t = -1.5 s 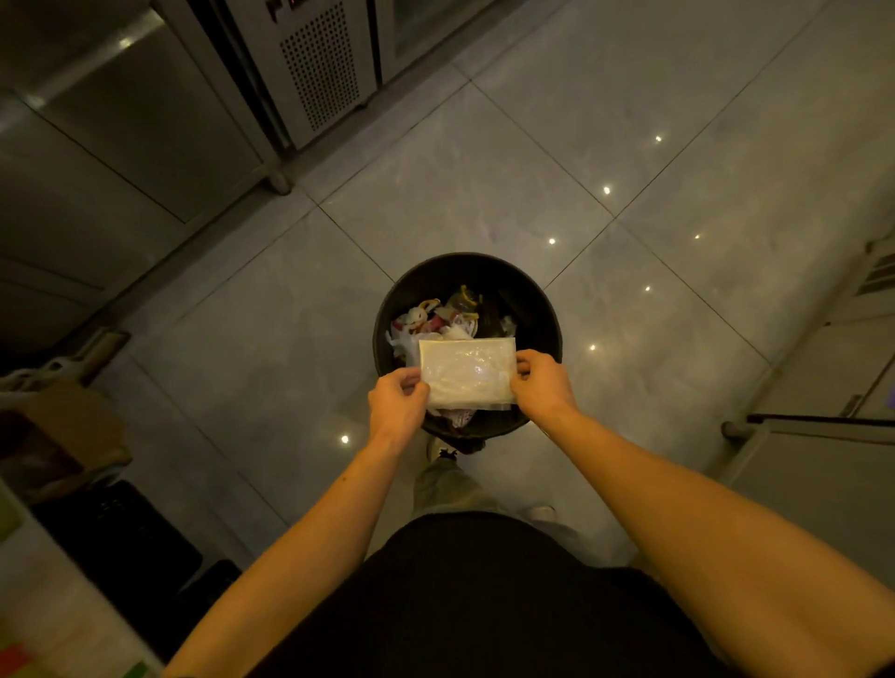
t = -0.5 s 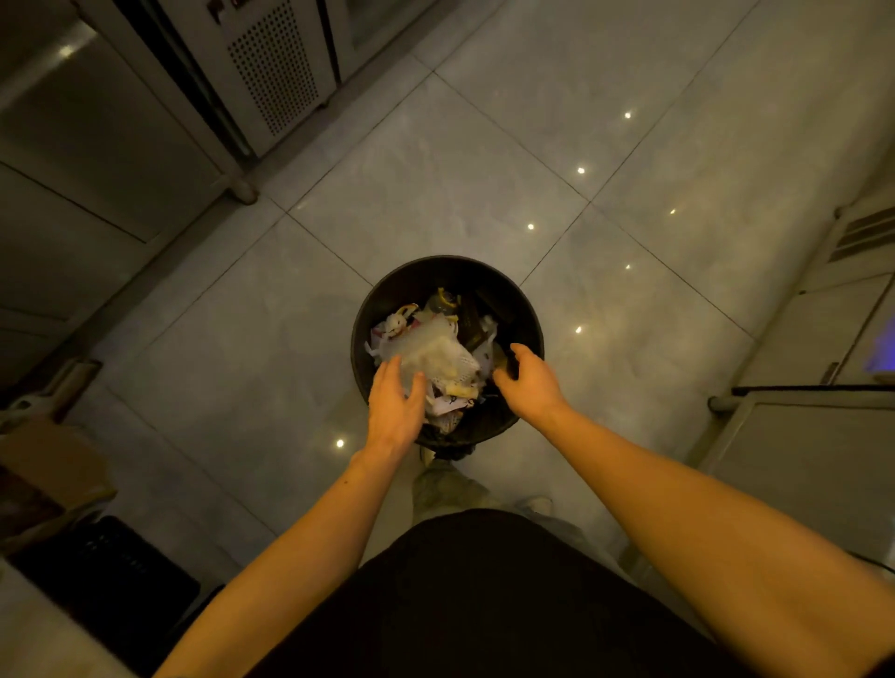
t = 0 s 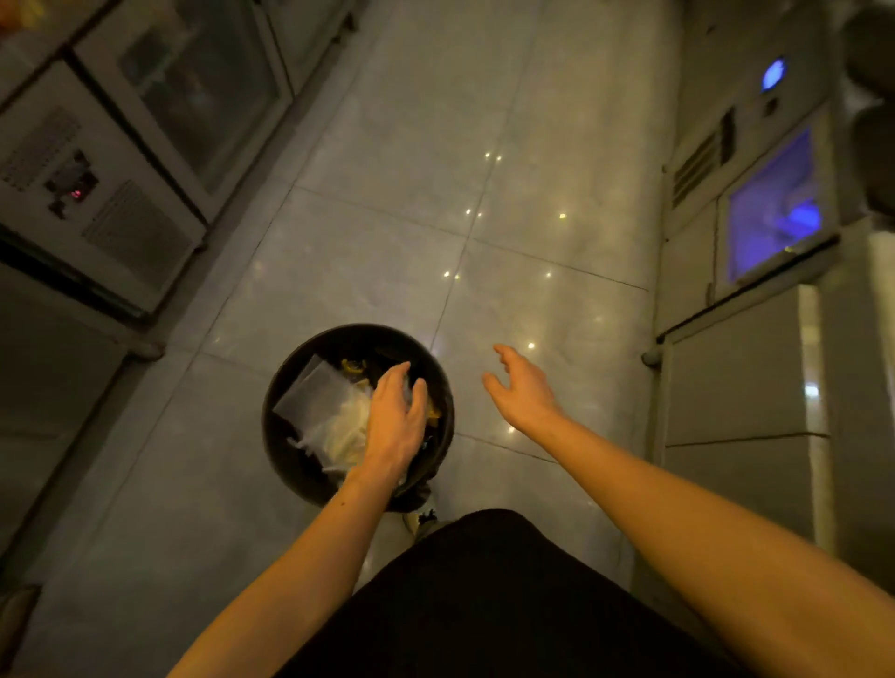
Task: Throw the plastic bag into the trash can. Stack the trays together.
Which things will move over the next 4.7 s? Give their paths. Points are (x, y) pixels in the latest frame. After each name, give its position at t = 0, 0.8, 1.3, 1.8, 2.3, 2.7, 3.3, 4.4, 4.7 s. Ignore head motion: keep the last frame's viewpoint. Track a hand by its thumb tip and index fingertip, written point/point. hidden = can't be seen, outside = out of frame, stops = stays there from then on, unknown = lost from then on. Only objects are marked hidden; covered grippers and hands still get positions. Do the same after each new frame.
left hand: (421, 380)/(407, 362) outside outside outside outside outside outside (863, 91)/(839, 71) (884, 78)/(865, 60)
right hand: (485, 374)/(497, 346) outside outside outside outside outside outside outside outside

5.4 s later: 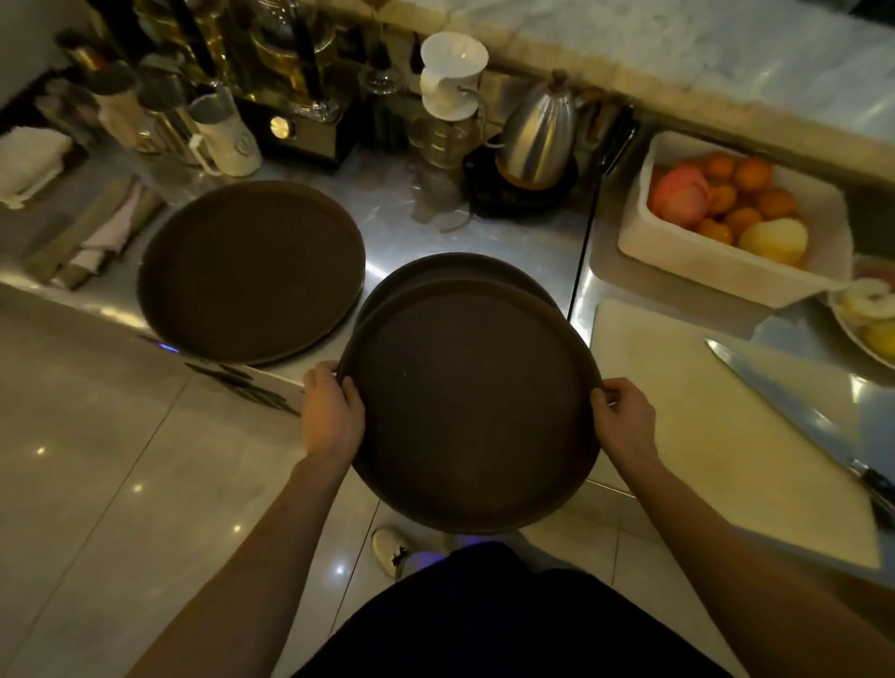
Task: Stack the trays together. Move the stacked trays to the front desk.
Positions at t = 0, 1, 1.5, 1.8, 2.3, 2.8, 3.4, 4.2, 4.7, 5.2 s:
round brown tray: (470, 405) (466, 355) stops
round brown tray: (252, 271) (252, 271) (252, 271) (252, 271) (252, 271) (252, 271) (260, 273) (236, 271) (256, 275) (386, 348)
left hand: (345, 376)/(338, 368) (357, 330)/(357, 316) (363, 332)/(353, 319) (315, 317)/(307, 307) (70, 337)/(76, 334) (83, 289)/(81, 290) (157, 256)/(141, 260) (126, 229)/(119, 226) (163, 213)/(162, 207) (287, 266)/(282, 253)
right hand: (599, 389)/(599, 387) (575, 359)/(578, 363) (562, 360)/(568, 344) (469, 325)/(483, 296) (278, 311)/(301, 280) (290, 258)/(315, 232) (335, 261)/(356, 246) (330, 246)/(344, 242) (369, 278)/(389, 267) (510, 374)/(526, 360)

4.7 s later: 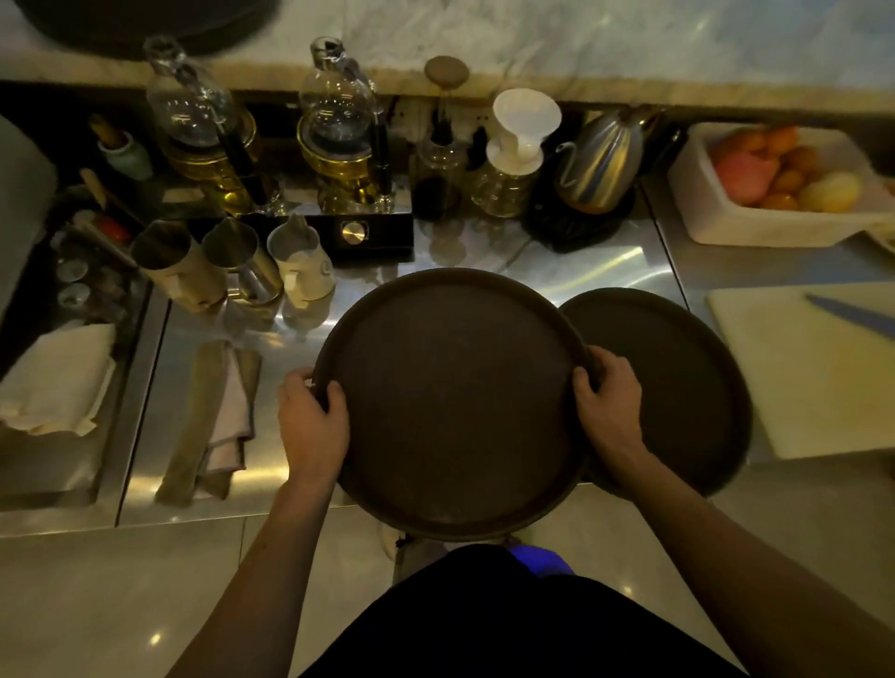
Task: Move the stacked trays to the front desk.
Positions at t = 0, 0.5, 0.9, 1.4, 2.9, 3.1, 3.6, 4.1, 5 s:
round brown tray: (453, 404) (629, 428) (699, 432) (660, 408) (643, 394) stops
left hand: (337, 381)/(322, 373) (514, 389)/(494, 376) (595, 386)/(571, 370) (548, 361)/(539, 349) (562, 382)/(547, 372) (562, 384)/(544, 371) (563, 382)/(544, 377) (564, 383)/(543, 381) (559, 390)/(536, 397)
right hand: (586, 367)/(590, 347) (764, 408)/(761, 388) (843, 419)/(838, 400) (797, 396)/(799, 380) (743, 392)/(742, 379) (740, 391)/(741, 379) (743, 388)/(741, 376) stops

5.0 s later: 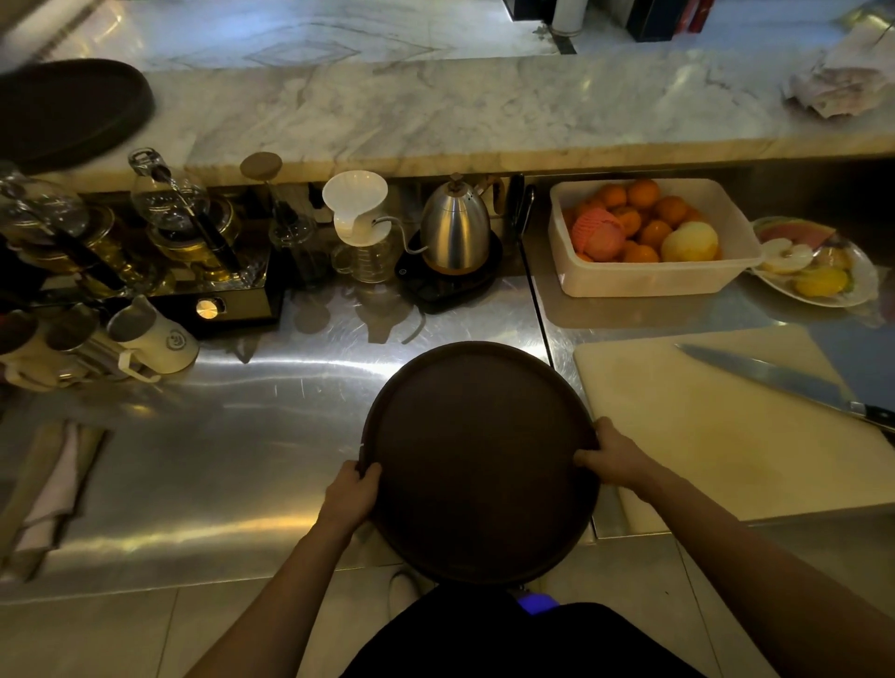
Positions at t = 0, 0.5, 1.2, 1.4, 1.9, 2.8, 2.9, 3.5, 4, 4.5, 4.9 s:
round brown tray: (480, 461) (480, 461) (473, 446) (467, 439) (407, 417) (218, 496) (158, 525) outside outside outside outside
left hand: (377, 460)/(368, 466) (370, 452)/(372, 479) (363, 424)/(370, 452) (352, 416)/(360, 442) (272, 396)/(289, 408) outside outside unknown
right hand: (575, 453)/(589, 432) (568, 428)/(585, 446) (584, 402)/(580, 423) (583, 394)/(575, 417) (547, 356)/(535, 376) (426, 324)/(408, 327) (384, 328)/(377, 319) outside outside/(47, 116) outside/(70, 30) outside

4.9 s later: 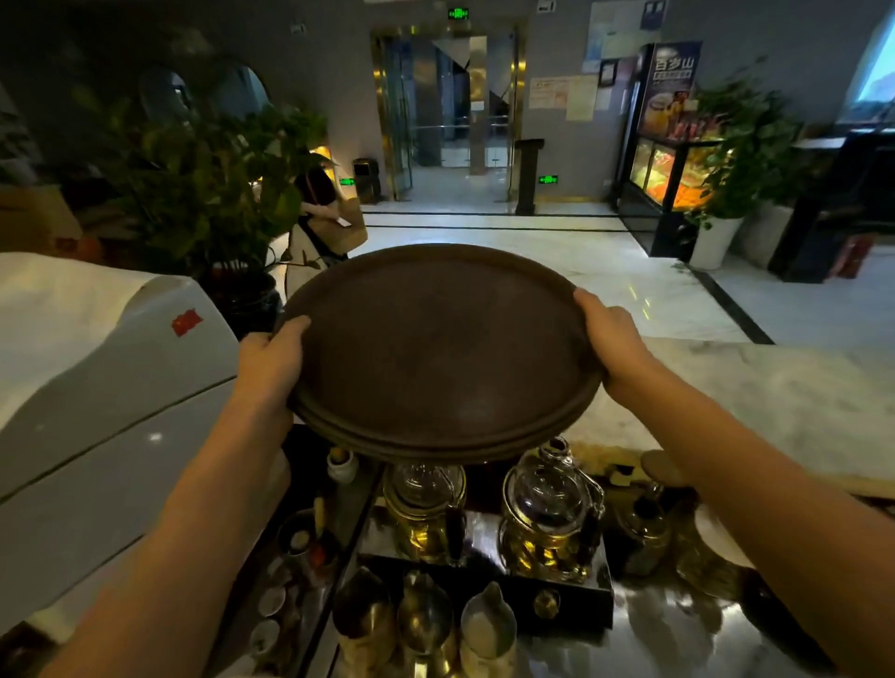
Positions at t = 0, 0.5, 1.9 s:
round brown tray: (445, 450) (433, 370) hidden
round brown tray: (445, 460) (433, 377) hidden
round brown tray: (442, 347) (432, 308) (409, 366)
left hand: (307, 313)/(305, 327) (342, 292)/(332, 301) (332, 357)/(331, 360)
right hand: (579, 287)/(569, 308) (523, 271)/(533, 289) (482, 333)/(489, 345)

